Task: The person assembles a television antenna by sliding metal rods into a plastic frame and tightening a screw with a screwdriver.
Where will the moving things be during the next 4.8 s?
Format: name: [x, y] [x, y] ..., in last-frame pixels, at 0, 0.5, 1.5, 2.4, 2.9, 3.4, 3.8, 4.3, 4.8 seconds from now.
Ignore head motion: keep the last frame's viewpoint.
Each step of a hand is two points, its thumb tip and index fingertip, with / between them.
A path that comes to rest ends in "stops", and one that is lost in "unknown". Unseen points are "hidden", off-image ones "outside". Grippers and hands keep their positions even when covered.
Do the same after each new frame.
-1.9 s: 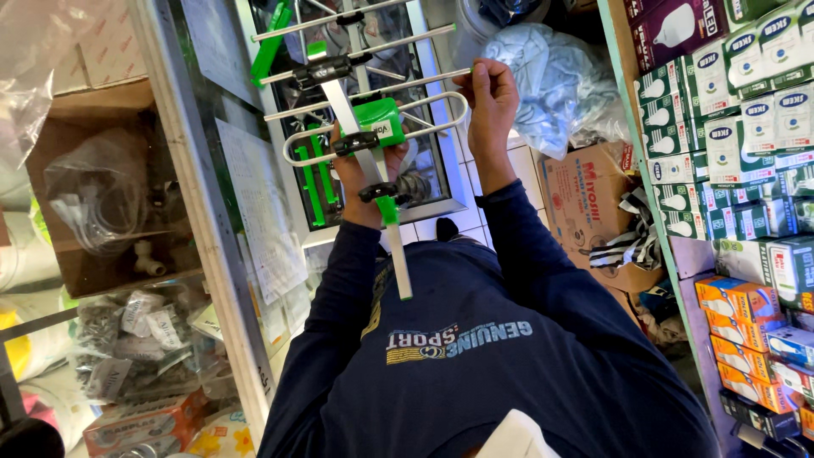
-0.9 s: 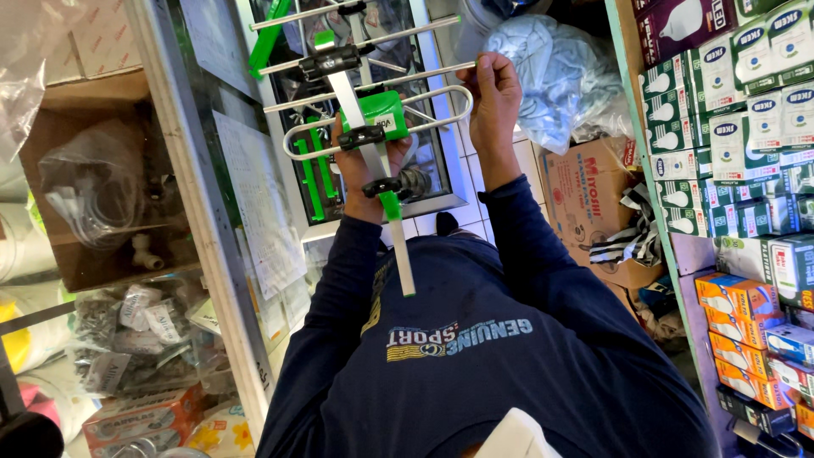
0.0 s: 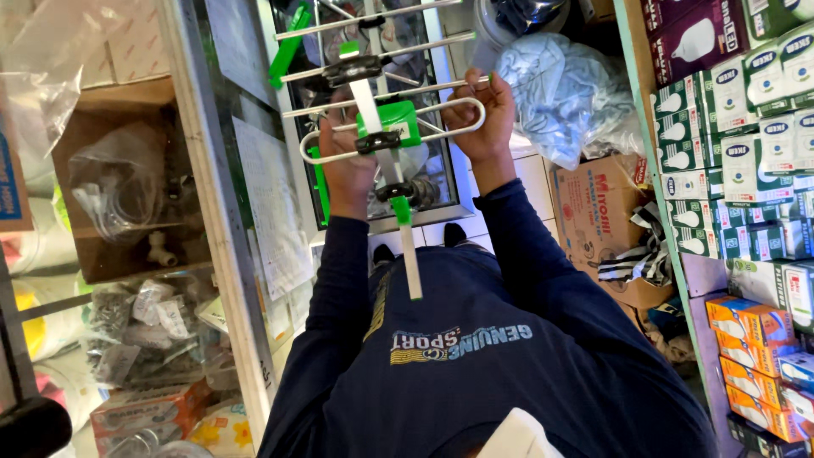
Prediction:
TV antenna with green box and metal elements: [379, 108] [382, 114] [379, 89] [370, 98] [374, 98] [371, 90] [377, 90] [364, 117] [352, 128]
left hand: [324, 119]/[342, 94] [315, 113]/[336, 107] [333, 97]/[351, 95] [333, 110]/[345, 101] [333, 105]/[342, 100] [329, 103]/[340, 98] [331, 98]/[345, 92] [316, 131]/[340, 119] [296, 219]/[286, 214]
right hand: [497, 75]/[477, 85] [497, 77]/[471, 86] [491, 73]/[481, 94] [499, 72]/[470, 96] [487, 66]/[470, 95] [493, 75]/[451, 75] [431, 127]/[391, 134] [378, 190]/[371, 209] [371, 179]/[359, 197]

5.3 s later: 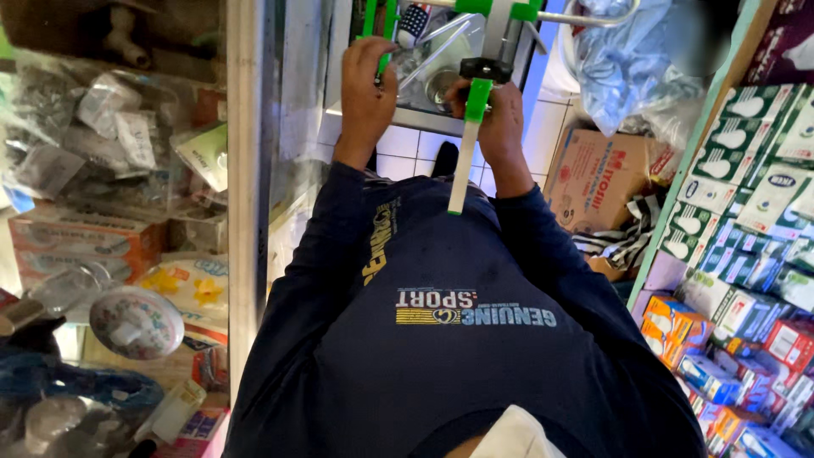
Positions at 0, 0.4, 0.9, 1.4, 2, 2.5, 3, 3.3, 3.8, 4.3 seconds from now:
TV antenna with green box and metal elements: [496, 25] [480, 27] [483, 15] [486, 5] [472, 8] outside [556, 6] [554, 8] [560, 18] [561, 23]
short silver metal rod: hidden hidden hidden [544, 44] [545, 61] [687, 67] [678, 77] [674, 92] [645, 119] [632, 135]
left hand: [393, 68]/[393, 48] [469, 116]/[476, 71] [480, 117]/[480, 91] [479, 115]/[481, 81] [413, 84]/[449, 63] [486, 91]/[485, 67] [539, 111]/[549, 69] [544, 112]/[555, 75] [547, 111]/[559, 82] [546, 117]/[556, 84]
right hand: [493, 76]/[459, 86] [507, 89]/[491, 77] [533, 47]/[548, 27] [534, 42]/[542, 32] [555, 86]/[556, 77] [640, 112]/[665, 82] [649, 116]/[640, 105] [651, 123]/[636, 114] [645, 132]/[651, 104] [631, 136]/[636, 120]

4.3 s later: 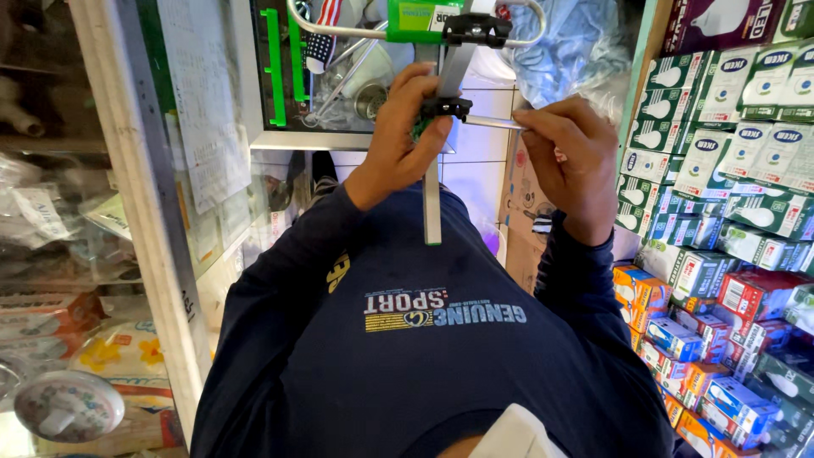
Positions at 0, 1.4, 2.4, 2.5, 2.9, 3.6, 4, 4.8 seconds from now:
left hand: [444, 120]/[446, 87] [462, 129]/[461, 106] [461, 126]/[461, 107] [462, 126]/[462, 106] [465, 128]/[465, 104] [438, 112]/[465, 91] [441, 123]/[461, 115] [435, 125]/[457, 113]
right hand: [525, 126]/[523, 112] [537, 129]/[537, 118] [526, 120]/[531, 113] [528, 121]/[530, 113] [518, 121]/[525, 111] [504, 115]/[515, 112] [495, 113]/[512, 111] [529, 106]/[524, 111]

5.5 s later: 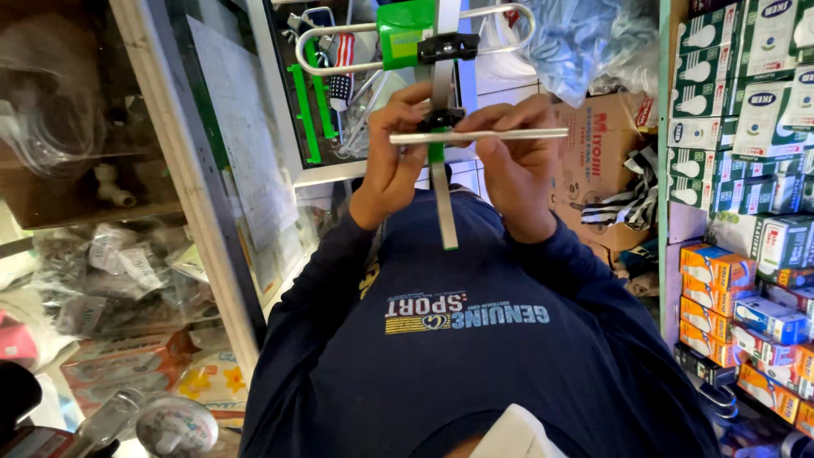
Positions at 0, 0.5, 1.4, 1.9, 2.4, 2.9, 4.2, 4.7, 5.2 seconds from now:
TV antenna with green box and metal elements: [422, 38] [415, 38] [463, 28] [461, 32] [458, 37] [442, 33] stops
short silver metal rod: [478, 135] [459, 133] [384, 101] [385, 100] [378, 115] [369, 112] [354, 122] [359, 133] [368, 130]
left hand: [425, 143]/[415, 108] [388, 130]/[408, 117] [289, 121]/[318, 108] [289, 117]/[316, 108] [336, 131]/[319, 129] [344, 121]/[313, 137] [415, 120]/[384, 127] [422, 123]/[390, 135] [420, 121]/[390, 133]
right hand: [483, 143]/[501, 128] [418, 148]/[436, 100] [454, 95]/[461, 64] [453, 98]/[457, 66] [450, 98]/[454, 69] [439, 104]/[441, 79] [426, 121]/[431, 94] [473, 100]/[433, 98] [472, 100]/[430, 97]

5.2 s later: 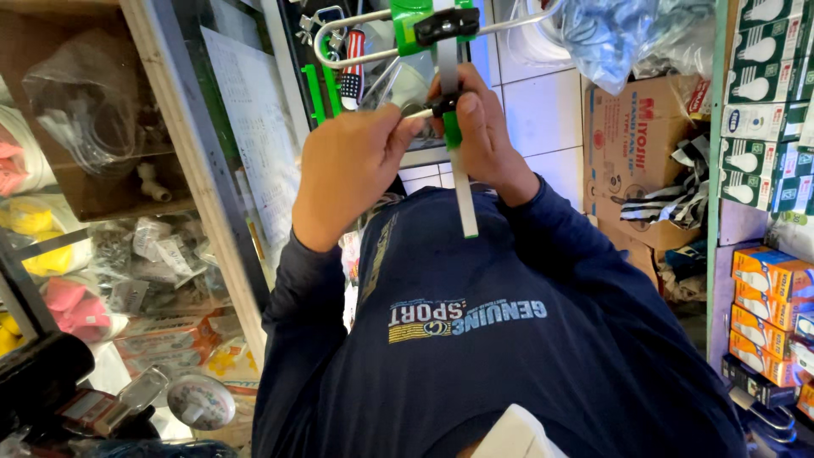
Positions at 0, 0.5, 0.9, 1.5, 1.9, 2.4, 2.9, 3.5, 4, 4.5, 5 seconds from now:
left hand: [420, 122]/[391, 136] [408, 131]/[405, 131] [422, 125]/[404, 128] [405, 125]/[404, 123] [417, 122]/[398, 128] [406, 129]/[394, 129] [394, 135]/[397, 114] [391, 135]/[393, 123] [392, 134]/[396, 118] [410, 126]/[407, 122] [396, 118]/[377, 123]

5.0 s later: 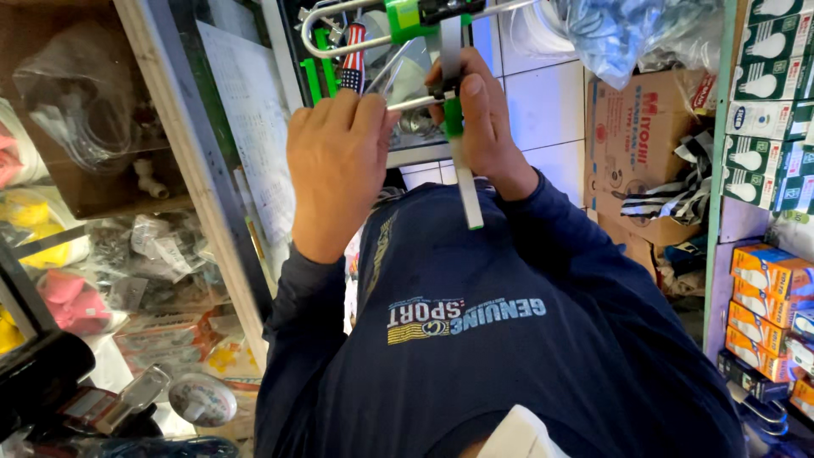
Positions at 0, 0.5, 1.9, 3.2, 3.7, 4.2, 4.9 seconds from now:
TV antenna with green box and metal elements: [434, 23] [431, 28] outside [462, 1] outside [419, 5] [397, 8]
short silver metal rod: [369, 113] [361, 113] [318, 170] [393, 123] [392, 137] [335, 172] [412, 113]
left hand: [398, 112]/[378, 118] [394, 85]/[378, 115] [320, 189]/[329, 172] [383, 120]/[408, 113] [403, 129]/[411, 116] [330, 177]/[353, 154] [426, 114]/[451, 103]
right hand: [475, 81]/[434, 82] [473, 84]/[431, 87] [503, 95]/[452, 90] [545, 65]/[487, 74] [538, 51]/[484, 65] [491, 77]/[449, 52] [454, 136]/[455, 119]

